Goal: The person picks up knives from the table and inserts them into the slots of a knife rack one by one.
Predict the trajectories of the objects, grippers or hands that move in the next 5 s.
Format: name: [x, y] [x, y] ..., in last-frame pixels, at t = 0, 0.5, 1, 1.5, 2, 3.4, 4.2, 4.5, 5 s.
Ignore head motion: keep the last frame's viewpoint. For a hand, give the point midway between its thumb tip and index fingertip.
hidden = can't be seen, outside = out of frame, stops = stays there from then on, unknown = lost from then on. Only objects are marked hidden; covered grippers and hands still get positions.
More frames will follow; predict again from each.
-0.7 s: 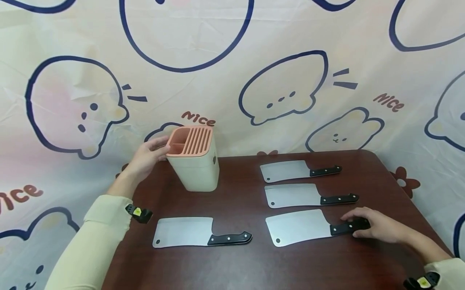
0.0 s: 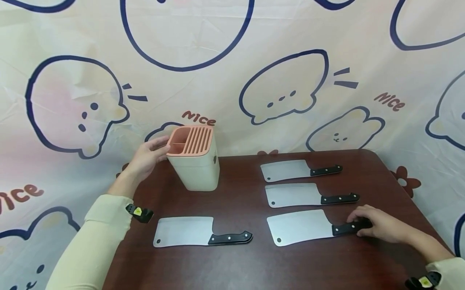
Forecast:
steel cleaver with black handle: [320, 226] [325, 219] [326, 213] [326, 211] [329, 198] [307, 165] [287, 157] [281, 158] [272, 158]
left hand: [166, 140] [165, 140] [166, 140] [166, 140] [166, 140] [179, 119] [247, 123] [263, 127] [269, 130]
right hand: [347, 229] [357, 212] [361, 195] [357, 188] [354, 167] [312, 125] [289, 107] [282, 108] [272, 106]

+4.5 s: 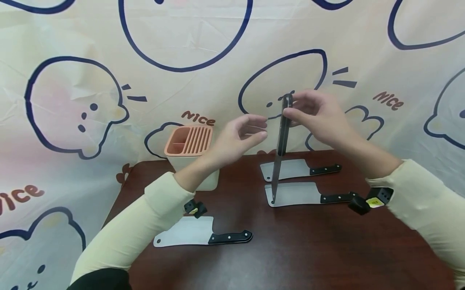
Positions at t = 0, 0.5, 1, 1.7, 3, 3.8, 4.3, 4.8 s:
steel cleaver with black handle: [280, 158] [271, 158] [269, 159] [261, 163] [221, 141] [192, 109] [186, 98] [189, 103]
left hand: [262, 127] [268, 130] [268, 133] [258, 137] [207, 114] [168, 77] [160, 66] [164, 73]
right hand: [280, 107] [271, 106] [268, 110] [273, 123] [326, 185] [343, 195] [342, 197] [339, 199]

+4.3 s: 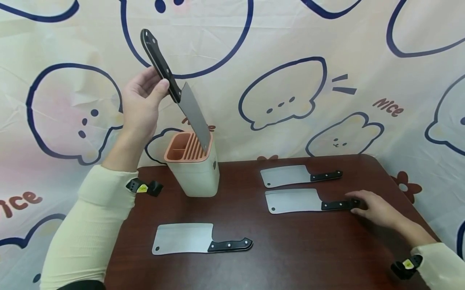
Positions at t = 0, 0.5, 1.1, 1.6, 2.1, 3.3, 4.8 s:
steel cleaver with black handle: [187, 104] [189, 109] [198, 123] [202, 134] [205, 139] [206, 149] [206, 151]
steel cleaver with black handle: [312, 202] [312, 202] [312, 203] [317, 203] [323, 198] [348, 182] [321, 161]
left hand: [161, 73] [165, 79] [182, 96] [190, 110] [194, 117] [199, 131] [204, 116]
right hand: [343, 203] [341, 206] [340, 209] [347, 209] [358, 198] [372, 159] [330, 127]

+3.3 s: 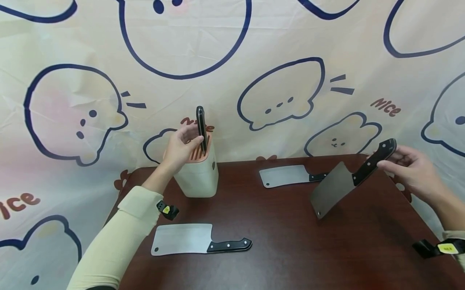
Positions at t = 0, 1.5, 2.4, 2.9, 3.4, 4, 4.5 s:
steel cleaver with black handle: [347, 181] [319, 161] [291, 161] [284, 165] [280, 168] [277, 169] [269, 170]
left hand: [198, 132] [203, 116] [259, 129] [276, 138] [278, 142] [276, 142] [267, 143]
right hand: [369, 159] [328, 127] [294, 124] [284, 128] [278, 131] [278, 129] [278, 136]

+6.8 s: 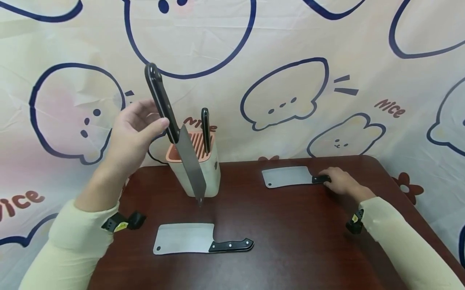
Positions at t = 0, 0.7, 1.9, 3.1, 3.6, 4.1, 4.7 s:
steel cleaver with black handle: [181, 144] [174, 107] [186, 108] [197, 134] [199, 142] [200, 147] [201, 149]
steel cleaver with black handle: [304, 177] [304, 178] [306, 181] [326, 170] [339, 165] [344, 164] [344, 163]
left hand: [162, 112] [156, 73] [171, 80] [188, 110] [190, 121] [192, 129] [193, 130]
right hand: [317, 179] [317, 181] [328, 185] [352, 154] [361, 140] [366, 131] [365, 123]

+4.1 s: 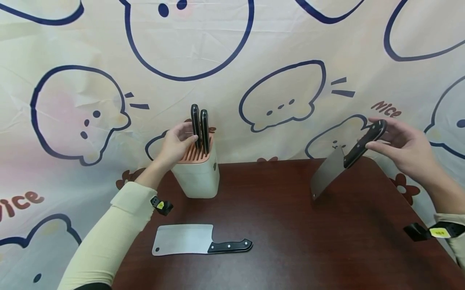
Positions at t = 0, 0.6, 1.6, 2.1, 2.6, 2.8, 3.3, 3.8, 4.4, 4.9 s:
steel cleaver with black handle: [340, 164] [339, 163] [322, 169] [301, 173] [282, 179] [275, 180] [268, 179] [267, 183] [256, 184] [241, 184]
left hand: [191, 130] [192, 132] [194, 131] [226, 137] [251, 148] [259, 155] [267, 159] [267, 160] [257, 160] [241, 158]
right hand: [362, 132] [361, 124] [336, 123] [307, 126] [281, 133] [275, 134] [271, 132] [270, 132] [266, 135] [261, 159]

